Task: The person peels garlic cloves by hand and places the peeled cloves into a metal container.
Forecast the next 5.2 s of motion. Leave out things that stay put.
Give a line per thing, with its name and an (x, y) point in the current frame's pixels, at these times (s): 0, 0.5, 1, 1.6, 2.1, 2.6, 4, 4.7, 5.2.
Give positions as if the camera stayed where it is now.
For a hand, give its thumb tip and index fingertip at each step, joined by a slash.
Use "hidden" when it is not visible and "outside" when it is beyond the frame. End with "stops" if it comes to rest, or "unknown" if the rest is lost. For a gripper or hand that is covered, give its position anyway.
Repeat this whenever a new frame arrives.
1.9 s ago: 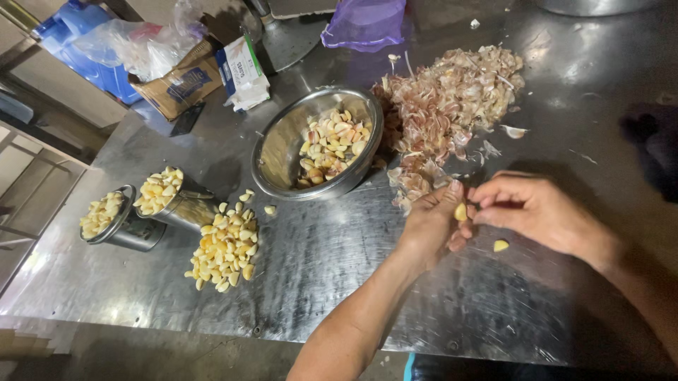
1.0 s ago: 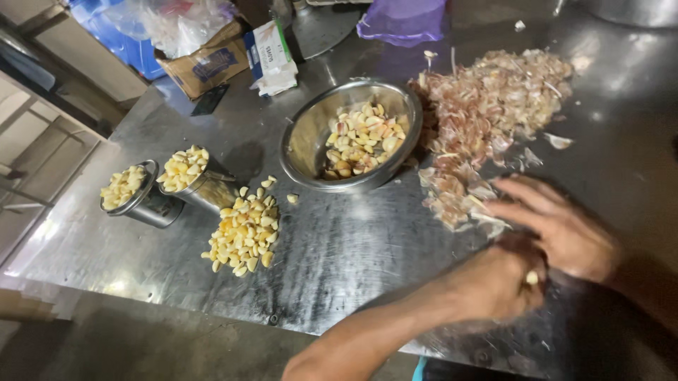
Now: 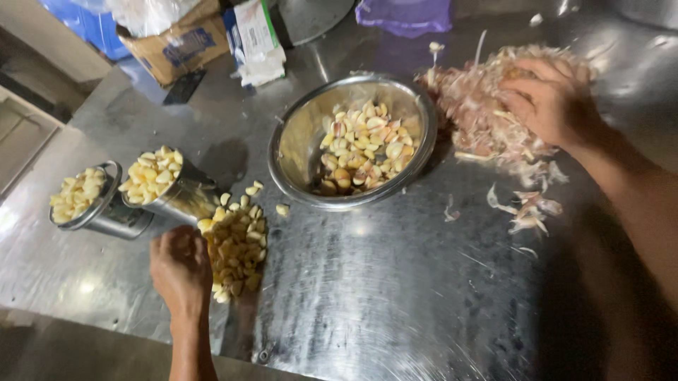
pile of garlic skins: (503, 111) (507, 115) (512, 96) (521, 103) (515, 97) (508, 106) stops
left hand: (199, 236)/(191, 230) (212, 231)/(204, 227) (445, 237)/(415, 194) (580, 317)/(586, 296) (510, 142)/(521, 133) (487, 250)/(502, 226) (445, 213)/(447, 207) (440, 207)/(443, 193) (464, 242)/(460, 238)
right hand: (506, 101)/(510, 91) (514, 237)/(534, 165) (526, 132)/(543, 76) (612, 78)/(602, 76) (573, 68)/(601, 57) (530, 109)/(595, 57) (361, 201)/(350, 188) (356, 213)/(349, 207) (351, 134)/(346, 139)

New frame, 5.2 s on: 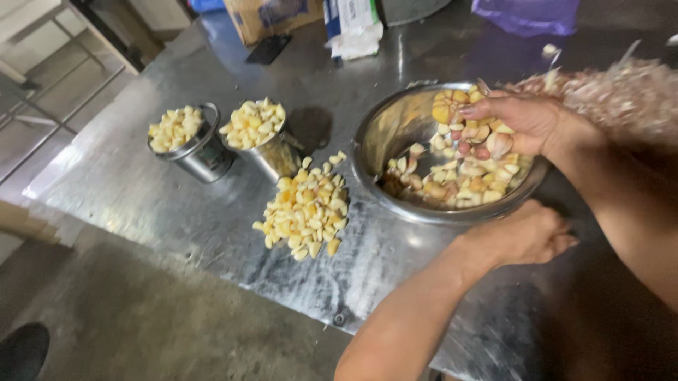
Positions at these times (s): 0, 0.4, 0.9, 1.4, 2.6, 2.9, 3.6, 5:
steel bowl of garlic: (450, 151) (438, 119) (425, 114) stops
orange garlic bulb: (445, 108) (601, 195) (631, 235) (595, 290) stops
white garlic bulb piece: hidden hidden (643, 238) (655, 243) (670, 245) (660, 245) (673, 244) outside
left hand: (566, 243)/(559, 239) (522, 186)/(527, 181) (621, 234)/(624, 209) (598, 238)/(589, 232) (656, 248)/(665, 242) (643, 247)/(643, 242) outside (645, 239)/(634, 231)
right hand: (466, 114)/(451, 118) (621, 223)/(624, 220) (664, 287)/(632, 247) outside/(662, 234) (677, 259)/(662, 233) outside/(663, 237) outside/(658, 227) (663, 253)/(648, 234)

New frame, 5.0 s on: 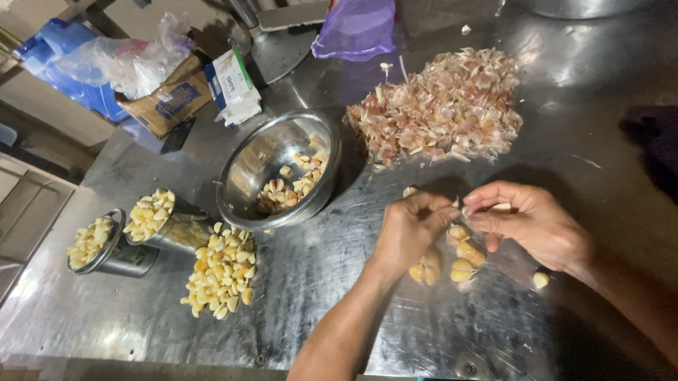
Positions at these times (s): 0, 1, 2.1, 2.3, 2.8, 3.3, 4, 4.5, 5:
white garlic bulb piece: (498, 207) hidden (466, 216) (463, 220) (465, 214) (468, 208) (463, 215) (471, 215) (465, 206)
left hand: (451, 215)/(448, 210) (453, 222)/(461, 220) (444, 223)/(459, 213) (448, 221)/(456, 215) (451, 214)/(457, 215) (436, 206)/(417, 181) (442, 220)/(444, 216) (451, 220)/(454, 213) (452, 220)/(454, 208)
right hand: (480, 220)/(468, 206) (472, 218)/(457, 215) (473, 226)/(464, 215) (475, 231)/(463, 218) (476, 220)/(457, 210) (490, 199)/(462, 195) (475, 227)/(457, 217) (472, 229)/(461, 213) (480, 214)/(464, 201)

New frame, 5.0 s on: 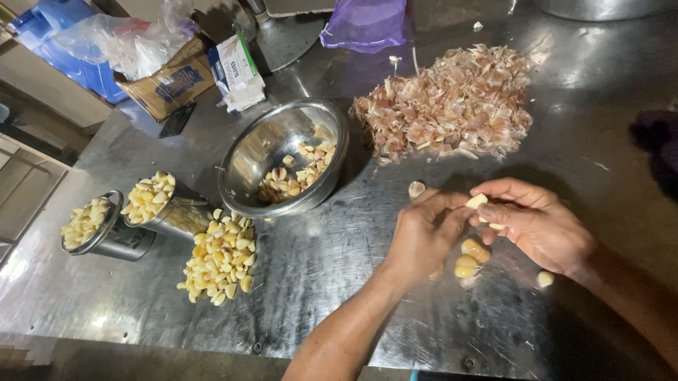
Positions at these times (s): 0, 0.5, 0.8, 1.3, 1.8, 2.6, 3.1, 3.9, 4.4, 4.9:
yellow garlic clove cluster: (469, 260) (469, 260) (469, 260) (469, 260) (465, 256) (466, 224) (479, 207) (481, 234) (472, 216) (481, 203)
white garlic bulb piece: (477, 201) (484, 199) (541, 198) (568, 209) hidden hidden hidden hidden hidden hidden
small pale garlic clove: (545, 278) (545, 278) (545, 278) (545, 278) (527, 266) hidden hidden hidden hidden hidden
left hand: (464, 214)/(467, 202) (453, 211)/(456, 206) (416, 203)/(412, 170) (462, 223)/(471, 205) (444, 262)/(474, 252) (459, 216)/(462, 212) (467, 221)/(473, 215) (453, 215)/(466, 217) (446, 200)/(456, 197) (463, 215)/(467, 204)
right hand: (491, 210)/(475, 196) (494, 199)/(472, 190) (528, 170)/(513, 168) (540, 229)/(520, 215) (529, 284)/(524, 274) (481, 234)/(471, 219) (496, 206)/(481, 216) (501, 205)/(476, 196) (482, 227)/(463, 219) (497, 208)/(475, 212)

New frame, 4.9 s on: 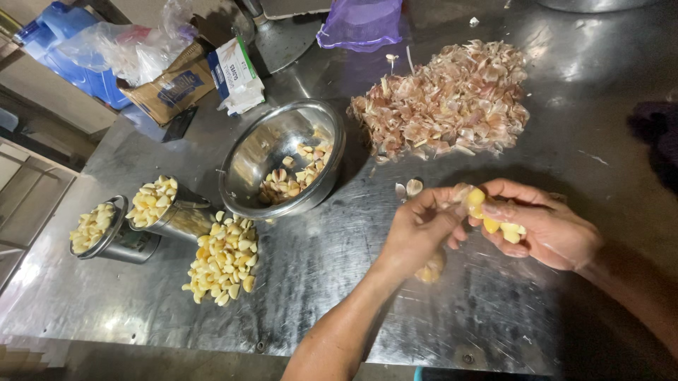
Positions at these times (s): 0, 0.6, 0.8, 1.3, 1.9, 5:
yellow garlic clove cluster: (476, 199) (472, 218) (470, 214) (485, 226) (490, 225) hidden
left hand: (459, 211)/(462, 201) (462, 218)/(462, 209) (449, 208)/(454, 203) (460, 217)/(469, 208) (394, 189)/(389, 181) (466, 243)/(454, 214)
right hand: (492, 204)/(471, 209) (483, 205)/(470, 215) (490, 208)/(475, 208) (487, 208)/(473, 209) (489, 239)/(476, 238) (296, 221)/(280, 203)

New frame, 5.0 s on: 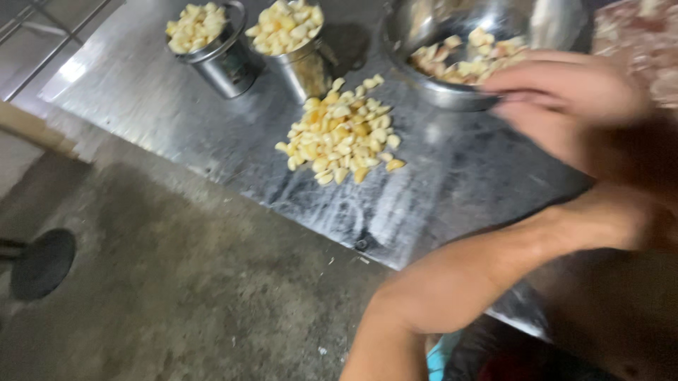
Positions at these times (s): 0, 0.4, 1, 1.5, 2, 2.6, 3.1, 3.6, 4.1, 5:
right hand: (516, 124)/(502, 92) outside outside outside outside outside outside outside outside outside

